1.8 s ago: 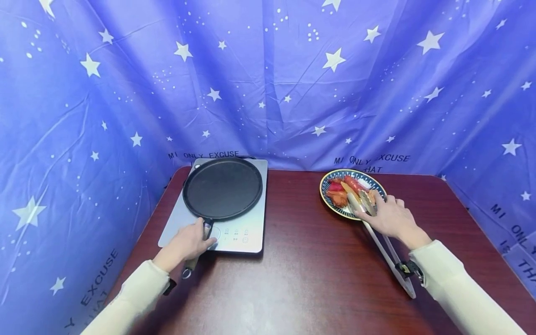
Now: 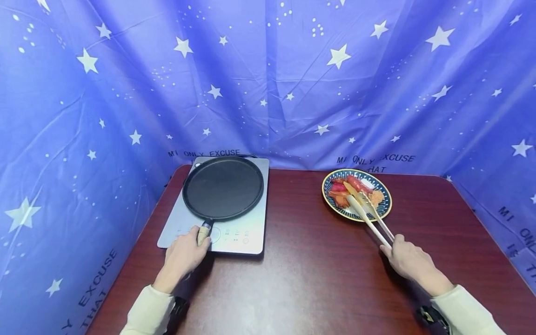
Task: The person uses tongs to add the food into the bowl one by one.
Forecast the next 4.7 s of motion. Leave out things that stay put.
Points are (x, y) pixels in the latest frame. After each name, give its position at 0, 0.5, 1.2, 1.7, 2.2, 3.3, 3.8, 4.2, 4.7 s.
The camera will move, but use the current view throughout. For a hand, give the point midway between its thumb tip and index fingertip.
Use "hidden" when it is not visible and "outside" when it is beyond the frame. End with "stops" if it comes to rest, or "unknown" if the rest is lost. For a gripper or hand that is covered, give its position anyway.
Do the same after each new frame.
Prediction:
metal tongs with cream tips: (384, 234) (385, 231) (392, 223) (392, 220) (395, 231) stops
grey-white oyster: hidden hidden (358, 209) (358, 209) (358, 209) (359, 207) (361, 205) (361, 202) (359, 197)
right hand: (400, 248) (401, 244) (408, 232) (406, 230) (408, 240) stops

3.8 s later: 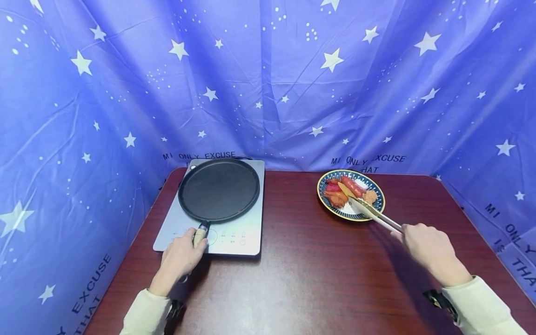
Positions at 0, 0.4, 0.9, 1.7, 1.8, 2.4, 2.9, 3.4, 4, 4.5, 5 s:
metal tongs with cream tips: (391, 225) (391, 225) (388, 225) (375, 214) (372, 212) (337, 203) (306, 200) (281, 199) (272, 199) (266, 199) (263, 198)
grey-white oyster: (355, 205) (355, 201) (353, 196) (338, 181) (334, 179) (302, 174) (271, 176) (244, 177) (238, 181) (233, 182) (231, 182)
right hand: (409, 238) (406, 236) (405, 237) (387, 224) (384, 222) (353, 216) (320, 211) (296, 208) (284, 208) (278, 207) (275, 205)

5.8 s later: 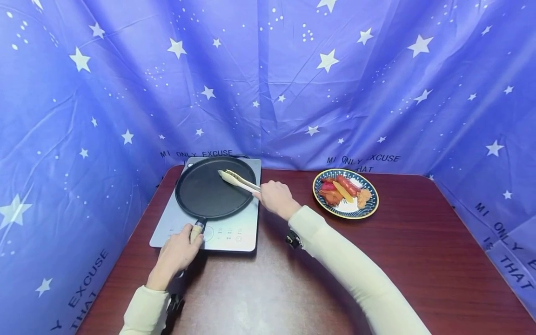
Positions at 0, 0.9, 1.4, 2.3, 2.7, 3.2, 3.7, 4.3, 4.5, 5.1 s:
metal tongs with cream tips: (255, 190) (253, 184) (252, 180) (250, 177) (248, 180) (246, 181) (253, 173) (293, 182) (307, 184) (346, 198)
grey-white oyster: (225, 175) (225, 170) (225, 167) (225, 163) (223, 167) (219, 172) stops
right hand: (266, 196) (263, 190) (262, 187) (258, 183) (256, 185) (254, 187) (263, 181) (304, 188) (318, 189) (356, 201)

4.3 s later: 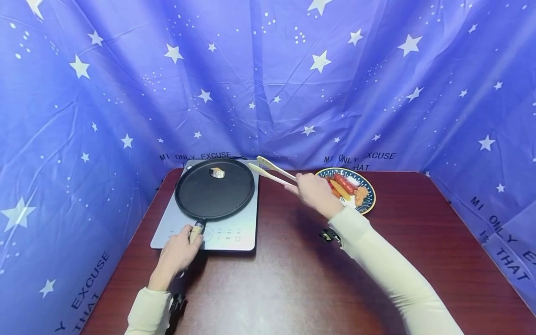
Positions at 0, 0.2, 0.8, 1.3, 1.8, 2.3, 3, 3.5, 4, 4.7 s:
metal tongs with cream tips: (290, 181) (303, 182) (342, 196) (360, 205) (371, 210) (376, 214) stops
right hand: (300, 187) (314, 187) (353, 198) (372, 211) (386, 217) (387, 215) (388, 216) (389, 216) (383, 219) (386, 227)

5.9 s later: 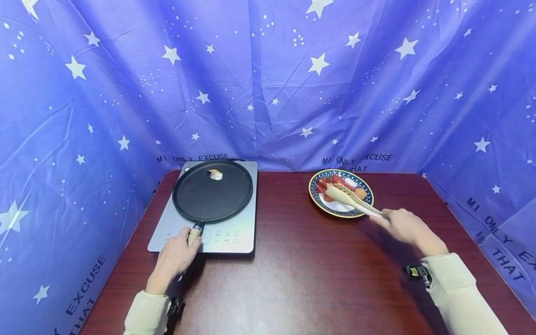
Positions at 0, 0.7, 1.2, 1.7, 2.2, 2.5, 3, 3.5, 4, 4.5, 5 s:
metal tongs with cream tips: (374, 213) (365, 208) (344, 199) (315, 194) (285, 197) (275, 203) (267, 205) (260, 206) (255, 204) (252, 203) (248, 200)
reddish-brown chicken drumstick: (332, 187) (322, 181) (300, 175) (271, 174) (238, 180) (229, 188) (224, 190) (221, 191) (219, 189) (216, 188) (213, 186)
right hand: (385, 222) (377, 217) (358, 209) (328, 204) (298, 206) (286, 212) (277, 213) (269, 212) (265, 211) (262, 210) (258, 207)

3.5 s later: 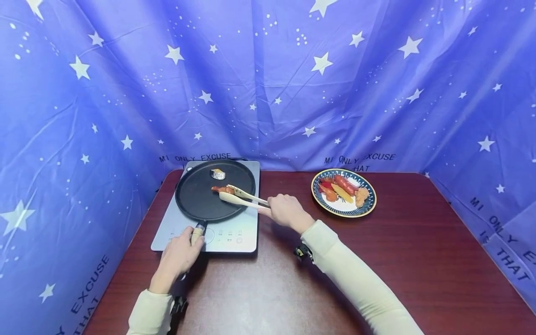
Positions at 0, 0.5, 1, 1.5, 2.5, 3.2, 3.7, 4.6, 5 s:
metal tongs with cream tips: (263, 206) (257, 203) (254, 202) (250, 199) (245, 197) (241, 196) (237, 194) (238, 191) (247, 189)
reddish-brown chicken drumstick: (224, 191) (222, 188) (219, 187) (216, 186) (213, 181) stops
right hand: (272, 212) (268, 210) (265, 209) (261, 206) (254, 204) (250, 203) (246, 201) (247, 196) (257, 195)

